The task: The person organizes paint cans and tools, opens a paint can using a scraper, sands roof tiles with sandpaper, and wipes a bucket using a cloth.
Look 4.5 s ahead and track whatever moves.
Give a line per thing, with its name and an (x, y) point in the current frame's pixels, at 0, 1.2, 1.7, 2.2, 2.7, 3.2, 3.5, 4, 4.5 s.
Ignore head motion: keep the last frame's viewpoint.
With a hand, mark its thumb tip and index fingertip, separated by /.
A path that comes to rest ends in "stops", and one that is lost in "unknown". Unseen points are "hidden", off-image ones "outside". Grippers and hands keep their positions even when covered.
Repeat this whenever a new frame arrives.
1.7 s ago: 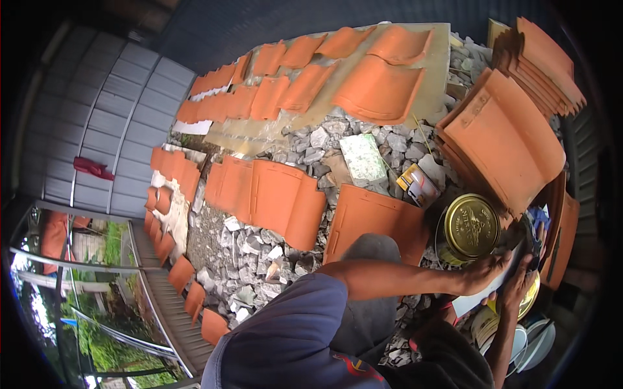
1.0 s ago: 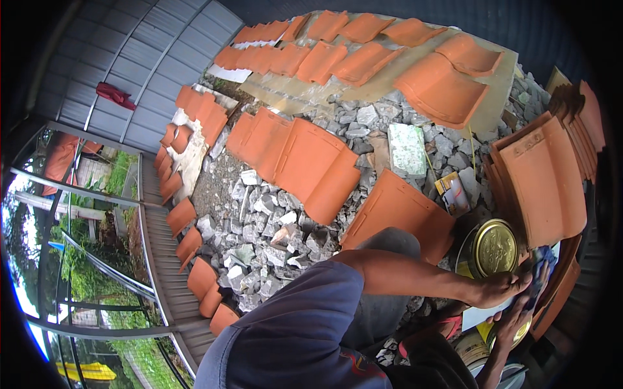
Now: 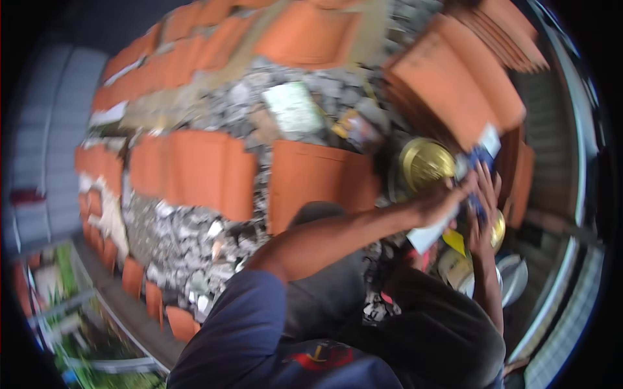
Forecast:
flat metal scraper blade: (454, 191) (461, 157) (454, 148) (404, 139) (429, 177) (508, 248) (490, 255) (476, 293) (472, 274)
blue and pink cloth: (478, 175) (477, 168) (440, 183) (495, 203) (526, 190) (518, 203) stops
green paint can with gold lid and white handle: (424, 169) (424, 169) (424, 169) (424, 169) (424, 169) (424, 169) (420, 172) (431, 218) (421, 195)
left hand: (473, 172)/(468, 206) (462, 162)/(467, 145) (440, 148)/(461, 157) (410, 130)/(409, 127) (436, 190)/(435, 172) (452, 201)/(453, 183) (431, 147)/(426, 137) (445, 190)/(449, 185) (431, 156)/(429, 154)
right hand: (472, 207)/(471, 182) (508, 192)/(498, 175) (443, 224)/(447, 199) (527, 214)/(522, 208) (522, 216)/(528, 209) (535, 221)/(526, 214) (486, 206)/(482, 201) (468, 249)/(470, 246) (462, 225)/(469, 227)

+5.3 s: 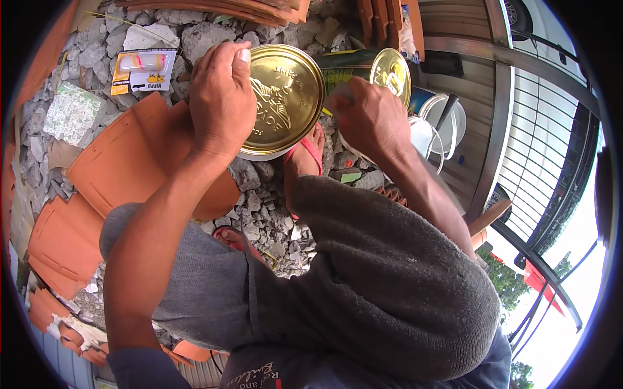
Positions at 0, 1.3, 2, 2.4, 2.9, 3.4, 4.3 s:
flat metal scraper blade: hidden (443, 80) (443, 74) (444, 79) (416, 62) (400, 28) (438, 86)
green paint can with gold lid and white handle: (275, 100) (261, 83) stops
left hand: (246, 50)/(245, 48) (228, 29)/(225, 30) (231, 29)/(231, 25) stops
right hand: (345, 100)/(350, 102) (337, 69)/(342, 70) (337, 73)/(342, 72) (325, 71)/(331, 72) (323, 71)/(326, 72) (327, 61)/(335, 70) (335, 68)/(340, 70)

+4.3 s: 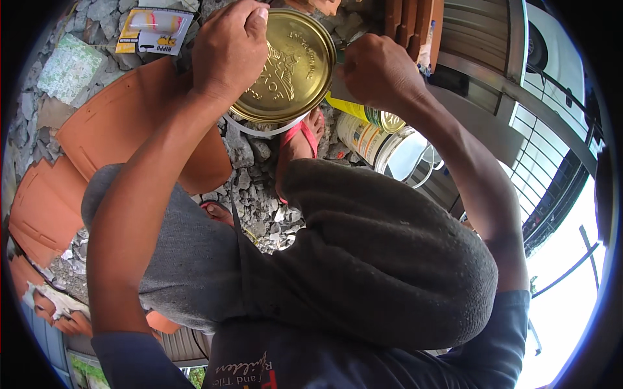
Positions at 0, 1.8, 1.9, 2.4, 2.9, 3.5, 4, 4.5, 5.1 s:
flat metal scraper blade: (446, 109) (315, 65) stops
left hand: (265, 9)/(264, 8) (145, 332)/(148, 325) outside outside (276, 384)/(265, 378) (365, 345)/(354, 345) (375, 325)/(372, 319) (388, 325)/(386, 321) (474, 290)/(467, 290)
right hand: (353, 69)/(356, 71) (395, 189)/(395, 166) (373, 279)/(372, 262) outside (438, 367)/(444, 365) (447, 354)/(447, 355) (445, 341)/(444, 342) (456, 269)/(455, 268) (428, 269)/(426, 267)

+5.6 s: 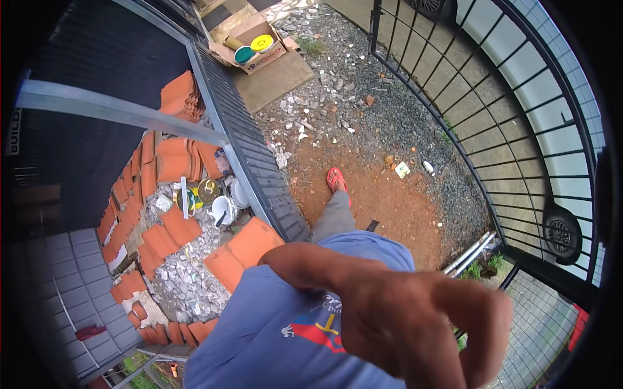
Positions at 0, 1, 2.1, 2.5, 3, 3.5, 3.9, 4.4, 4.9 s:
roll of tan-backed sandpaper sheets: (235, 44) (235, 44) (244, 47) (240, 26) (221, 37) (174, 76) (169, 80) (175, 87) (175, 87)
black sandpaper sheet: hidden hidden hidden hidden (216, 28) (170, 60) (162, 88) (183, 83) (165, 75)
left hand: (418, 362)/(437, 386) (258, 47)/(250, 45) unknown
right hand: (437, 279)/(434, 280) (358, 53)/(361, 54) (245, 39)/(241, 38) (247, 15)/(248, 16) (229, 15)/(226, 18) (183, 50)/(183, 55) (172, 67)/(177, 69) (203, 69)/(204, 76) (171, 65)/(177, 73)

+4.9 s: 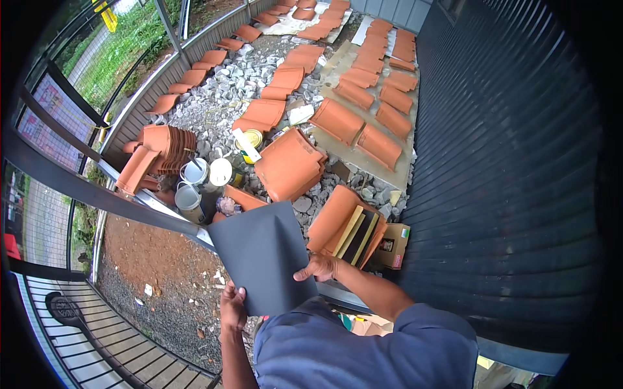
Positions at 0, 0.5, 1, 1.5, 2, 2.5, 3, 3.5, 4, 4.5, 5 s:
black sandpaper sheet: (263, 258) (300, 240) (348, 234) (354, 229) (377, 218) (299, 227) stops
thin metal nail: hidden hidden hidden hidden hidden hidden hidden hidden (184, 315) (209, 296) (228, 270)
left hand: (244, 291)/(242, 282) (238, 317)/(231, 308) (257, 373)/(254, 371) (233, 370)/(232, 367) (197, 368)/(198, 366) (175, 349)/(178, 350) (207, 327)/(209, 329) (215, 318)/(214, 319) (183, 315)/(182, 315) (215, 298)/(225, 299) (235, 260)/(241, 269)
right hand: (295, 277)/(280, 268) (315, 257)/(316, 251) (346, 251)/(351, 253) (344, 256)/(349, 257) (357, 250)/(359, 252) (262, 260)/(268, 257) (216, 317)/(222, 302) (211, 317)/(218, 302) (190, 325)/(191, 315) (213, 310)/(216, 303) (340, 251)/(353, 251)

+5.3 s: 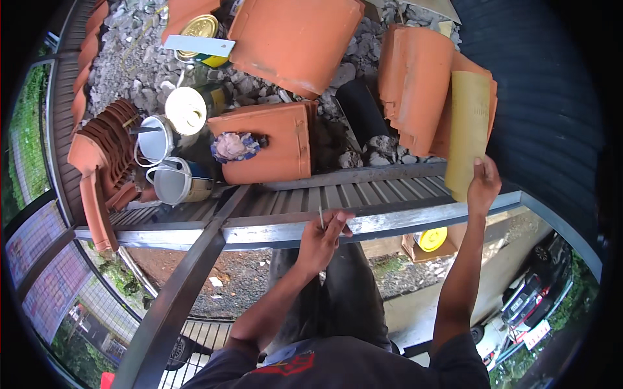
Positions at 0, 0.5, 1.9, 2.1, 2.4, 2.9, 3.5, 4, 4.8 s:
roll of tan-backed sandpaper sheets: (468, 131) (466, 116) (264, 188) stops
black sandpaper sheet: (362, 113) (362, 113) (339, 96) (346, 96) (356, 113) (367, 149) (345, 114) (374, 106) (359, 19)
thin metal nail: (321, 218) (298, 201) (275, 187) (292, 177) hidden hidden hidden (336, 83) (266, 81)
left hand: (342, 213)/(350, 219) (325, 204)/(328, 204) (307, 181)/(302, 181) (323, 177)/(316, 174) (346, 153)/(299, 119) (324, 118)/(330, 129) (274, 90)/(259, 101) (370, 102)/(355, 93) (283, 76)/(289, 86)
right hand: (476, 158)/(475, 153) (471, 145)/(476, 146) (355, 91)/(354, 78) (363, 94)/(364, 88) (378, 126)/(378, 118) (413, 131)/(416, 118) (395, 118)/(388, 98) (414, 80)/(440, 47) (347, 21)/outside

